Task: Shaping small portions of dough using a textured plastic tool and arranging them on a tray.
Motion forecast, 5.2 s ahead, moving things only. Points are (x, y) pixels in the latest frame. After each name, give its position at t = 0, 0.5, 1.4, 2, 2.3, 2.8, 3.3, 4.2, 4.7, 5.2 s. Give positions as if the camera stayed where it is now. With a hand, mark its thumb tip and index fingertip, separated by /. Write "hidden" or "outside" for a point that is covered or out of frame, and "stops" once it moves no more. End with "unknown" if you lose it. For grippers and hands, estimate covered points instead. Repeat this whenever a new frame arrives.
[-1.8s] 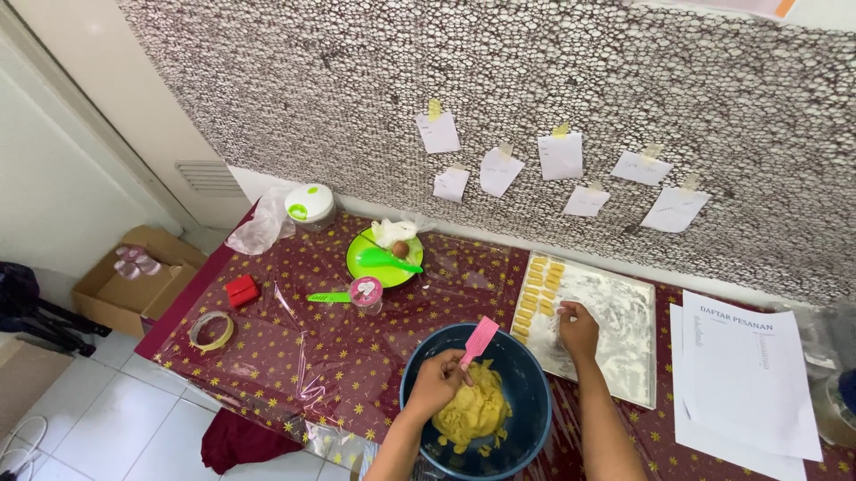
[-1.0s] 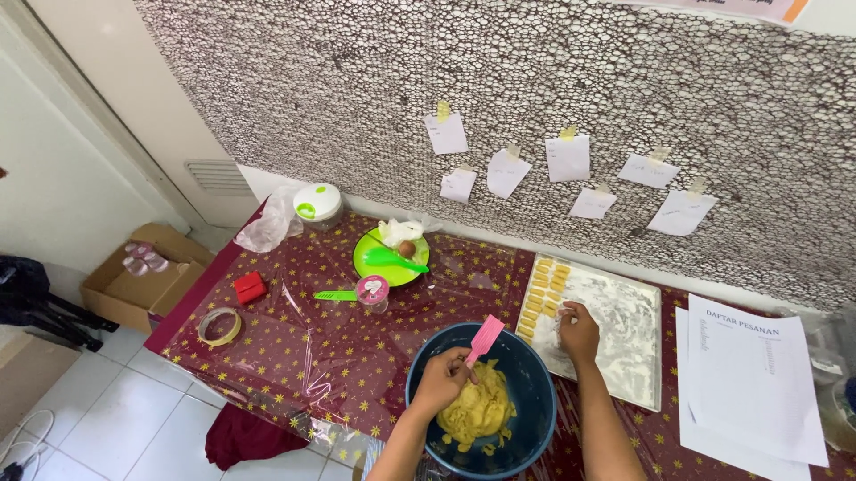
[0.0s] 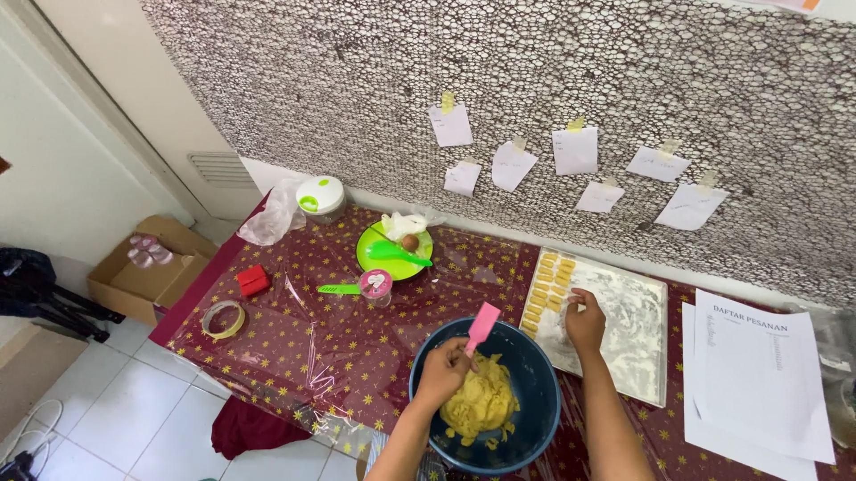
pink textured plastic paddle: (483, 323) (452, 297) stops
left hand: (470, 355)/(477, 343) (449, 329)/(450, 318) stops
right hand: (574, 304)/(573, 291) (488, 349)/(480, 340) (467, 374)/(476, 361) (474, 366)/(474, 358) (466, 381)/(467, 354) (478, 352)/(473, 352) (459, 368)/(463, 352) (465, 370)/(465, 350) (480, 351)/(474, 349) (492, 368)/(464, 350)

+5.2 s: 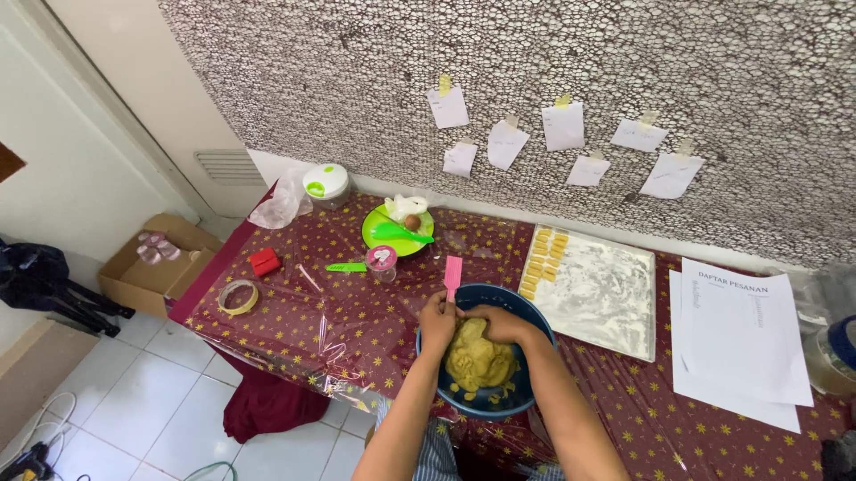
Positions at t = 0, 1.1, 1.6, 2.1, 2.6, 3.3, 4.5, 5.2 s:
right hand: (489, 334)/(463, 320) (476, 326)/(477, 323) (485, 317)/(485, 326) (491, 314)/(478, 310) (489, 296)/(479, 296) (478, 325)/(483, 320) (489, 288)/(483, 293) (490, 297)/(482, 290)

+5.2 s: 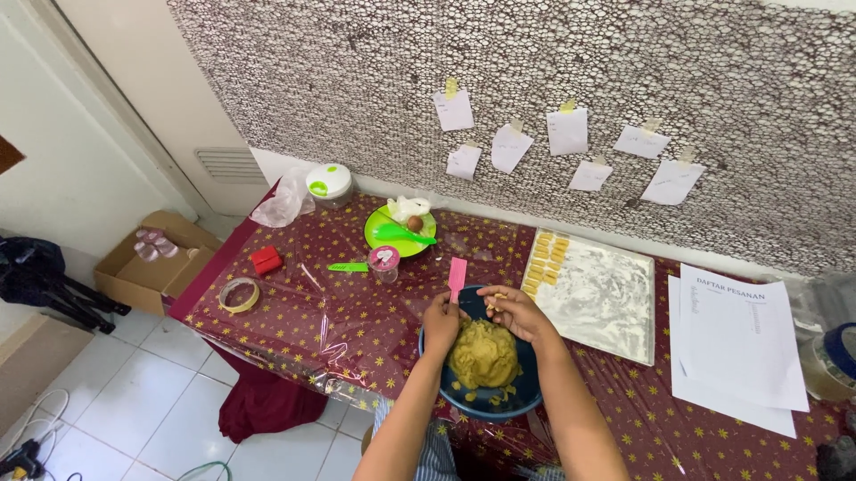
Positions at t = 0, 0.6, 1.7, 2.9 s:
right hand: (490, 299)/(482, 292) (500, 285)/(489, 280) (545, 267)/(524, 300) (492, 292)/(485, 283)

